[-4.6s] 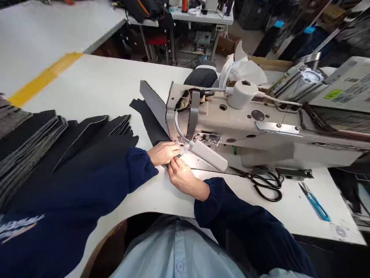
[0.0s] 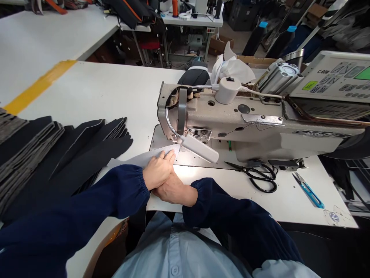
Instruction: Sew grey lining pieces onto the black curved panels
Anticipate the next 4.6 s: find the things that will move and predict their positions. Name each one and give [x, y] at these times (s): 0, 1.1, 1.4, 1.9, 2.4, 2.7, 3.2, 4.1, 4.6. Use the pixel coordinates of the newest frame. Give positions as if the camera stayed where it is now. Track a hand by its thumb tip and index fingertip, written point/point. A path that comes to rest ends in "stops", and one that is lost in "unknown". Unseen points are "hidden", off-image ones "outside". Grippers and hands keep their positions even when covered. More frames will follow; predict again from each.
narrow black curved strip: hidden [151, 196] [155, 199] [162, 193] [167, 175] [170, 169] [174, 164] hidden hidden
wide grey and black lining piece: [150, 158] [149, 155] [145, 159] [150, 156] [152, 151] [152, 148] [160, 147] [163, 141] [161, 133]
left hand: [165, 166]/[174, 155] [153, 166]/[169, 158] [157, 168]/[170, 158] [167, 162]/[173, 149] [158, 153]/[166, 149] [157, 156]/[164, 155] [159, 167]/[167, 161] [164, 164]/[173, 168] [167, 156]/[173, 160]
right hand: [152, 185]/[147, 178] [156, 191]/[153, 177] [161, 194]/[157, 181] [164, 197]/[163, 181] [165, 194]/[165, 177] [165, 194]/[166, 176] [171, 189]/[166, 175] [168, 186]/[166, 184] [165, 178]/[164, 169]

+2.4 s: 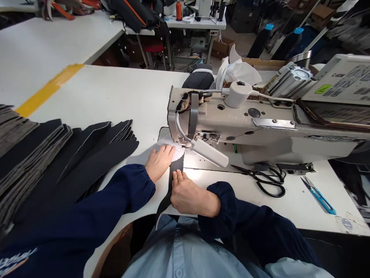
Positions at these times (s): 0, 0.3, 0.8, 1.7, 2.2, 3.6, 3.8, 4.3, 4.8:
narrow black curved strip: [173, 178] [175, 172] [180, 166] hidden hidden [176, 147] [163, 152] [150, 170] [156, 169]
wide grey and black lining piece: [157, 154] [158, 150] [166, 149] [168, 143] [166, 135] [167, 115] [159, 117] [127, 216] [126, 202]
left hand: [164, 156]/[172, 151] [163, 158]/[170, 157] [165, 170]/[173, 163] [170, 167]/[179, 171] [172, 159]/[179, 162] [164, 125]/[170, 126] [162, 133]/[167, 137] [144, 177]/[130, 192] [18, 155]/outside
right hand: [171, 196]/[170, 179] [170, 196]/[172, 178] [176, 191]/[171, 178] [173, 188]/[171, 186] [170, 181]/[169, 171] [168, 170]/[169, 159] [170, 169]/[166, 164] [151, 200]/[143, 200] [157, 196]/[143, 197]

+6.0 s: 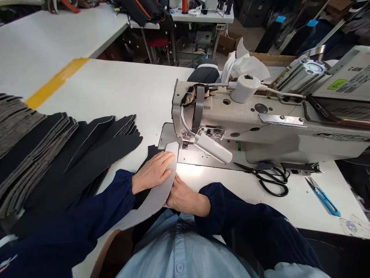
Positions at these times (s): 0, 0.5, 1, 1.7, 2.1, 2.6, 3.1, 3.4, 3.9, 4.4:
wide grey and black lining piece: [147, 174] [148, 186] [153, 184] [157, 165] [158, 153] [160, 139] [161, 136] [162, 130] [164, 126] [158, 123]
long curved grey lining piece: [158, 192] [161, 189] [164, 185] [172, 180] [176, 166] [177, 153] [179, 147] [180, 143] [181, 143] [166, 102]
left hand: [169, 167]/[176, 159] [172, 165]/[178, 153] [178, 164]/[183, 153] [159, 192]/[175, 186] [164, 174]/[179, 171] [175, 158]/[180, 157] [165, 158]/[180, 158] [173, 153]/[180, 153] [178, 154]/[178, 156] [181, 153]/[182, 154]
right hand: [164, 195]/[161, 192] [167, 196]/[163, 192] [173, 192]/[169, 189] [168, 210]/[167, 209] [172, 192]/[171, 193] [180, 172]/[178, 175] [177, 169]/[175, 172] [179, 165]/[178, 168] [173, 174]/[170, 171] [175, 168]/[172, 168]

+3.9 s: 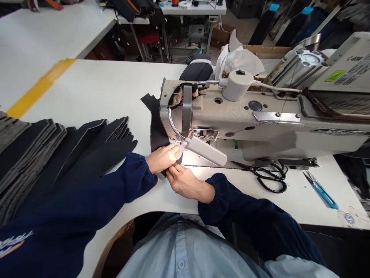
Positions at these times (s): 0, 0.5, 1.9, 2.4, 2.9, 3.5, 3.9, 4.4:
wide grey and black lining piece: [157, 127] [151, 124] [166, 136] hidden hidden hidden hidden hidden
long curved grey lining piece: [175, 144] [156, 103] [137, 110] hidden hidden hidden hidden hidden
narrow black curved strip: [88, 165] [88, 165] [88, 165] [88, 165] [13, 229] [114, 199] [150, 193] [139, 208]
wide grey and black lining piece: hidden hidden hidden hidden hidden outside hidden [148, 172]
left hand: [174, 156]/[174, 157] [177, 155]/[178, 155] [166, 119]/[165, 121] unknown

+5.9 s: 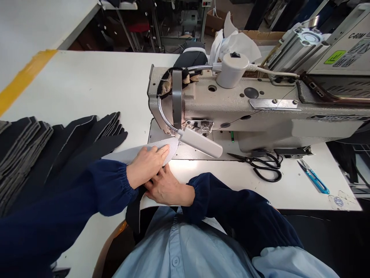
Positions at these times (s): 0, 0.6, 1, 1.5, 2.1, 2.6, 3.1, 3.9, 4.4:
narrow black curved strip: [139, 199] [140, 197] [149, 196] [160, 193] [171, 171] [173, 165] [176, 164] [174, 164] [175, 149]
wide grey and black lining piece: [145, 153] [141, 152] [147, 151] [149, 151] [154, 146] [156, 144] [161, 141] [160, 132] [155, 114]
left hand: [155, 159]/[167, 151] [156, 159]/[169, 153] [158, 160]/[170, 151] [165, 157]/[172, 148] [160, 149]/[169, 144] [155, 159]/[163, 155] [164, 162]/[171, 158] [164, 158]/[173, 161] [166, 144]/[173, 148]
right hand: [143, 194]/[141, 179] [147, 188]/[139, 179] [154, 190]/[150, 176] [165, 192]/[162, 178] [168, 193]/[166, 174] [170, 188]/[167, 171] [175, 183]/[172, 182] [165, 182]/[163, 172] [163, 167]/[163, 157]

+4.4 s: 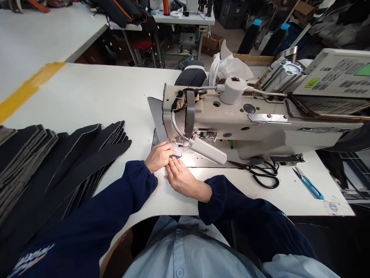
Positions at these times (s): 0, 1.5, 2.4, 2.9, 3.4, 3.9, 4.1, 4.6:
narrow black curved strip: [175, 157] [173, 146] [140, 181] [164, 170] [164, 170] [164, 162] [170, 156] hidden
wide grey and black lining piece: [159, 124] hidden [122, 223] [137, 202] [134, 204] [128, 193] [138, 189] [145, 190]
long curved grey lining piece: hidden hidden outside outside outside [10, 199] [152, 210] [159, 198]
right hand: [165, 175]/[165, 165] [164, 172]/[165, 158] [151, 201]/[141, 200] [168, 196]/[155, 197] [168, 196]/[150, 198] [162, 191]/[149, 186] [162, 192]/[156, 188] [166, 195]/[163, 195]

